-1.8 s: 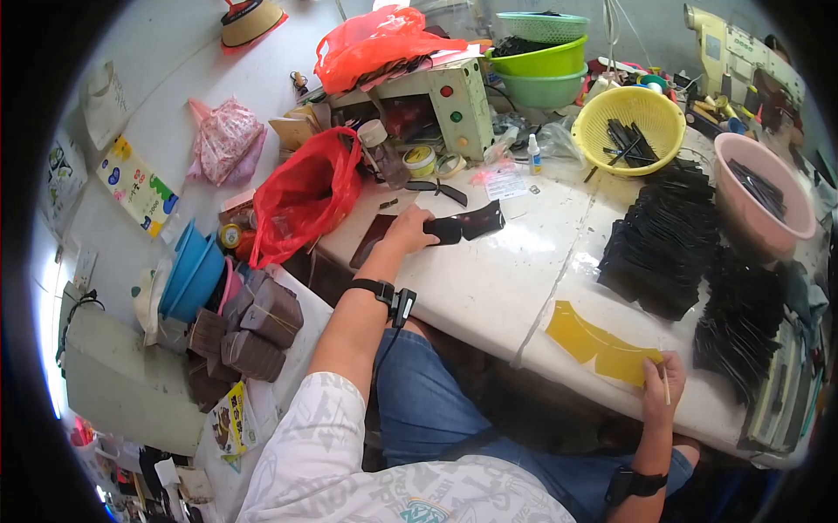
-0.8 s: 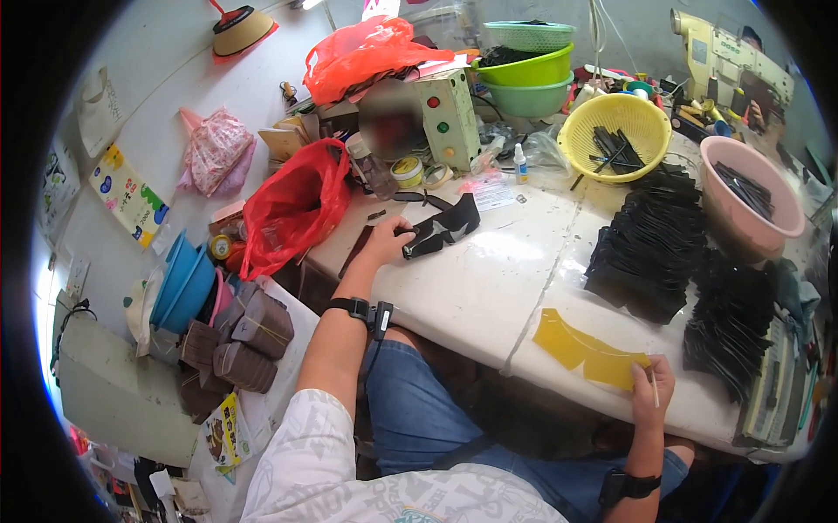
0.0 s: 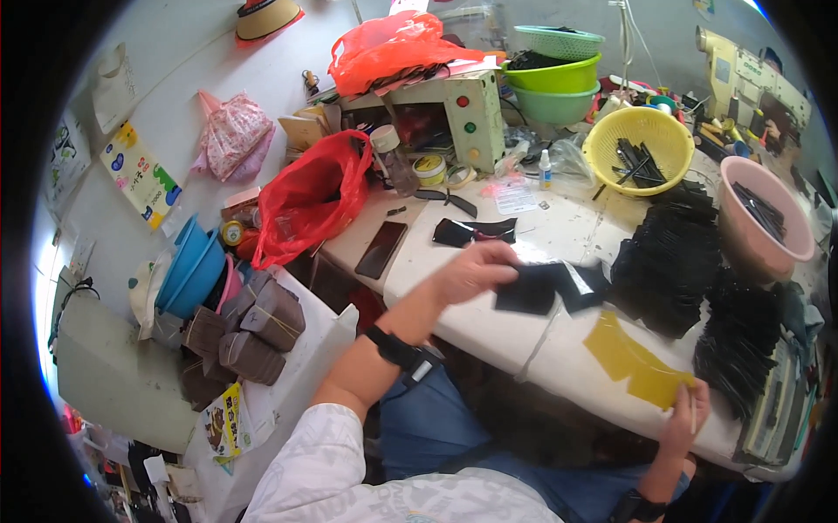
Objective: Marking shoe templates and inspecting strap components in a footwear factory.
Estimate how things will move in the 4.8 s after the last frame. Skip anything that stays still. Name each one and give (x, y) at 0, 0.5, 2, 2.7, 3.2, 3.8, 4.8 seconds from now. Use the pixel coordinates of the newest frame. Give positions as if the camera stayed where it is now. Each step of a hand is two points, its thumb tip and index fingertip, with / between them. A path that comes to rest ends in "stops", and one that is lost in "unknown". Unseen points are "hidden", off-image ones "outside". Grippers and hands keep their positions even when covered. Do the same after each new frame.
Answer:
yellow shoe template: (634, 366) (684, 396) (586, 361) (577, 356) (566, 354) (570, 352) (577, 353)
thin marking pen: (693, 413) (730, 459) (639, 393) (613, 352) (600, 342) (610, 344) (630, 358)
glossy black leather piece: (553, 284) (587, 354) hidden hidden hidden hidden hidden
left hand: (513, 276)/(520, 266) (553, 327)/(557, 316) (535, 364)/(545, 337) (539, 363)/(551, 339) stops
right hand: (680, 384)/(677, 385) (733, 420)/(735, 417) (636, 368)/(642, 371) (592, 344)/(591, 330) (576, 337)/(579, 338) (591, 342)/(592, 345) (615, 355)/(617, 359)

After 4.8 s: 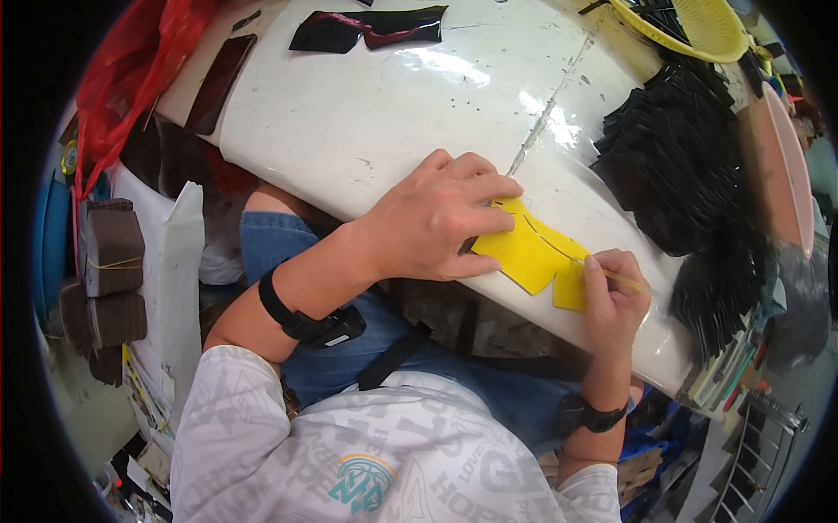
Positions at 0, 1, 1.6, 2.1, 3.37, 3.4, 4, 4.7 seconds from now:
yellow shoe template: (543, 258) (554, 261) (554, 264) (555, 266) (557, 265) (560, 267) (467, 288) (465, 267)
thin marking pen: (613, 275) (649, 285) (649, 302) (647, 302) (665, 318) (663, 319) (635, 289) (673, 290)
glossy black leather piece: hidden hidden hidden hidden hidden hidden (539, 243) (627, 203)
left hand: (485, 260)/(503, 228) (484, 261)/(500, 226) (481, 259)/(499, 225) (484, 257)/(500, 226) (485, 250)/(506, 207) (491, 247)/(510, 200) (405, 202)/(405, 191) (402, 186)/(398, 178)
right hand: (592, 261)/(594, 268) (627, 265)/(623, 275) (633, 279)/(629, 285) (630, 278)/(624, 285) (658, 290)/(648, 286) (662, 291)/(651, 284) (623, 268)/(633, 271) (662, 263)/(675, 272)

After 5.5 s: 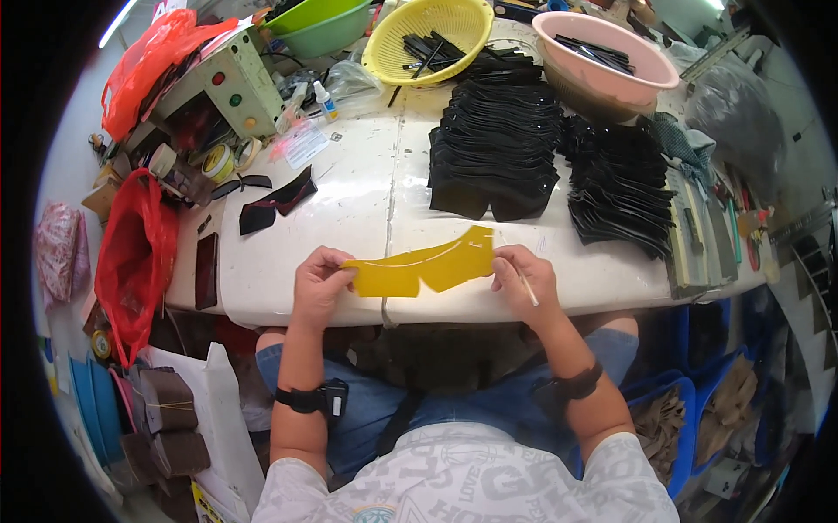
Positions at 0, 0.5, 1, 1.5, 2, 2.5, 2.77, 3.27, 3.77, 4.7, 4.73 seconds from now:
yellow shoe template: (422, 267) (465, 255) (467, 255) (475, 254) (477, 254) (477, 253) (478, 253) (480, 252) (460, 256) stops
thin marking pen: (526, 286) (547, 270) (540, 271) (538, 273) (533, 266) (534, 268) (534, 268) (539, 274) (550, 271) stops
left hand: (351, 271)/(347, 265) (398, 242)/(400, 233) (434, 189)/(434, 166) (431, 188)/(436, 179) (429, 182)/(433, 176) (440, 172)/(449, 156) (435, 171)/(439, 159) (369, 195)/(367, 189) (351, 212)/(351, 219) (262, 220)/(239, 207) (258, 220)/(237, 210)
right hand: (493, 262)/(491, 261) (515, 253)/(520, 253) (511, 253)/(516, 252) (510, 255)/(516, 252) (509, 256)/(514, 251) (508, 255)/(514, 251) (508, 255)/(514, 252) (512, 253)/(517, 250) (519, 253)/(521, 251) stops

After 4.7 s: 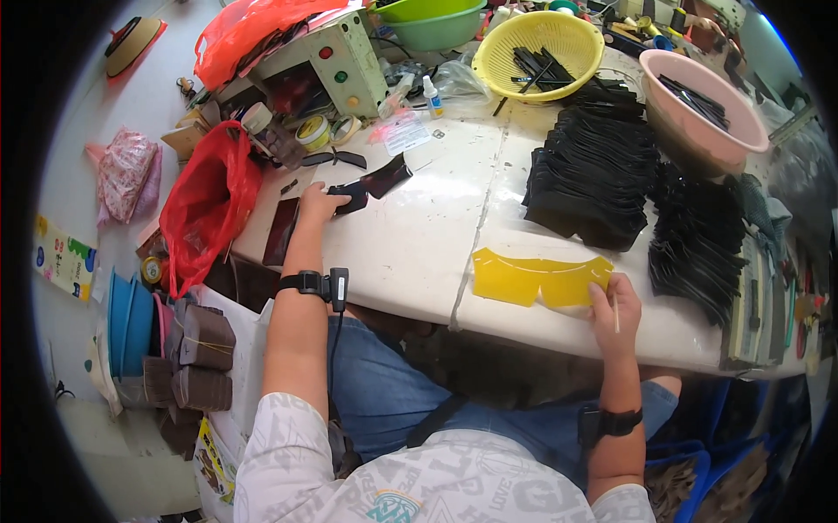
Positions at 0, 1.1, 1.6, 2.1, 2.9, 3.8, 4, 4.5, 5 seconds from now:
yellow shoe template: (542, 278) (558, 256) stops
thin marking pen: (615, 310) (610, 290) (613, 291) (623, 297) (628, 299) (627, 304) (617, 309) (597, 315) (590, 313)
glossy black leather piece: (369, 184) (536, 276) (530, 272) (548, 270) (540, 273) (530, 301) (526, 315) (531, 314) (524, 317)
left hand: (346, 196)/(326, 182) (497, 272)/(501, 267) (491, 274)/(493, 263) (482, 268)/(491, 259) (476, 255)/(486, 236) (476, 268)/(494, 256) (506, 264)/(519, 254) (540, 277)/(540, 278) (529, 278)/(537, 282)
right hand: (595, 285)/(595, 283) (579, 276)/(596, 255) (589, 270)/(605, 248) (592, 282)/(601, 274) (599, 278)/(614, 263) (597, 284)/(592, 275) (586, 291)/(579, 285) (570, 289)/(566, 290) (565, 291)/(561, 290)

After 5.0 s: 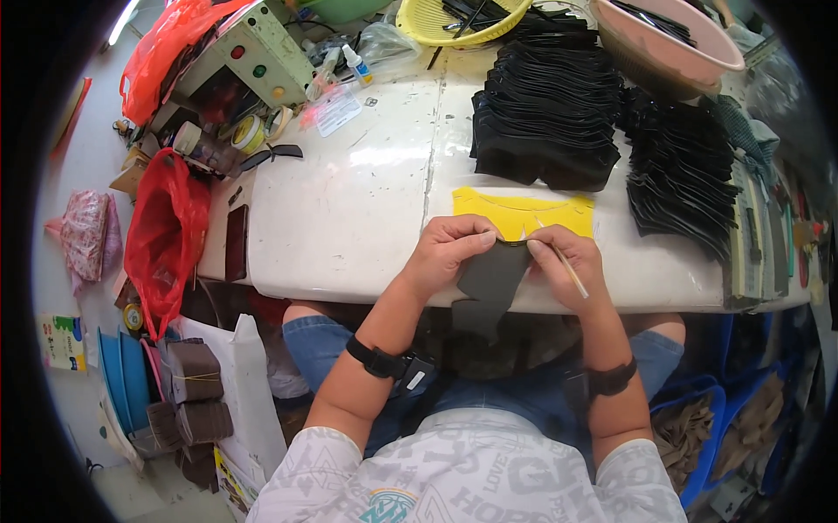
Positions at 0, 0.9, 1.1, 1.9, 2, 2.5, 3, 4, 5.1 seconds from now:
thin marking pen: (567, 267) (564, 269) (562, 271) (562, 267) (563, 268) (561, 267) (610, 250) (560, 268) (577, 265)
glossy black leather piece: (491, 284) (490, 290) (487, 293) (486, 288) (486, 289) (486, 289) (517, 253) (474, 176) (497, 290)
left hand: (489, 239)/(499, 241) (499, 245)/(505, 247) (503, 249)/(508, 247) (493, 232)/(502, 246) (492, 230)/(501, 242) (491, 233)/(497, 241) (496, 247)/(502, 247) (469, 205)/(462, 197) (488, 229)/(493, 243)
right hand: (533, 245)/(529, 245) (530, 254)/(528, 250) (528, 256)/(527, 251) (528, 254)/(529, 252) (528, 255)/(530, 252) (526, 251)/(527, 248) (577, 217)/(572, 220) (527, 267)/(533, 242) (531, 251)/(523, 251)

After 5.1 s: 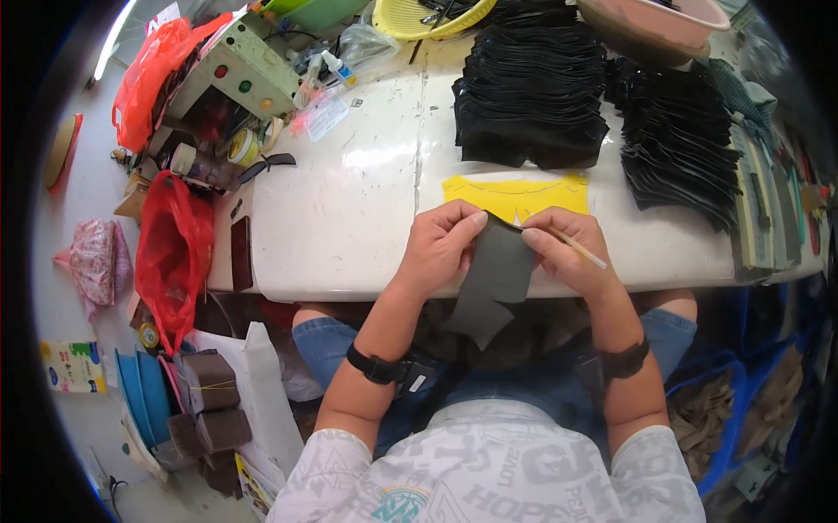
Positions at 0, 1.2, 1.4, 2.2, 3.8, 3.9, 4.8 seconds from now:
thin marking pen: (576, 246) (562, 253) (562, 253) (543, 259) stops
left hand: (481, 217)/(488, 230) (479, 211)/(487, 224) (477, 210)/(484, 222) (501, 243)/(499, 245) (479, 233)/(477, 232) (478, 232)/(477, 232) (491, 231)/(491, 231)
right hand: (526, 235)/(519, 235) (523, 233)/(523, 241) (523, 233)/(526, 239) (515, 250)/(520, 246) (517, 244)/(521, 240) (517, 244)/(520, 241) (518, 253)/(520, 247)

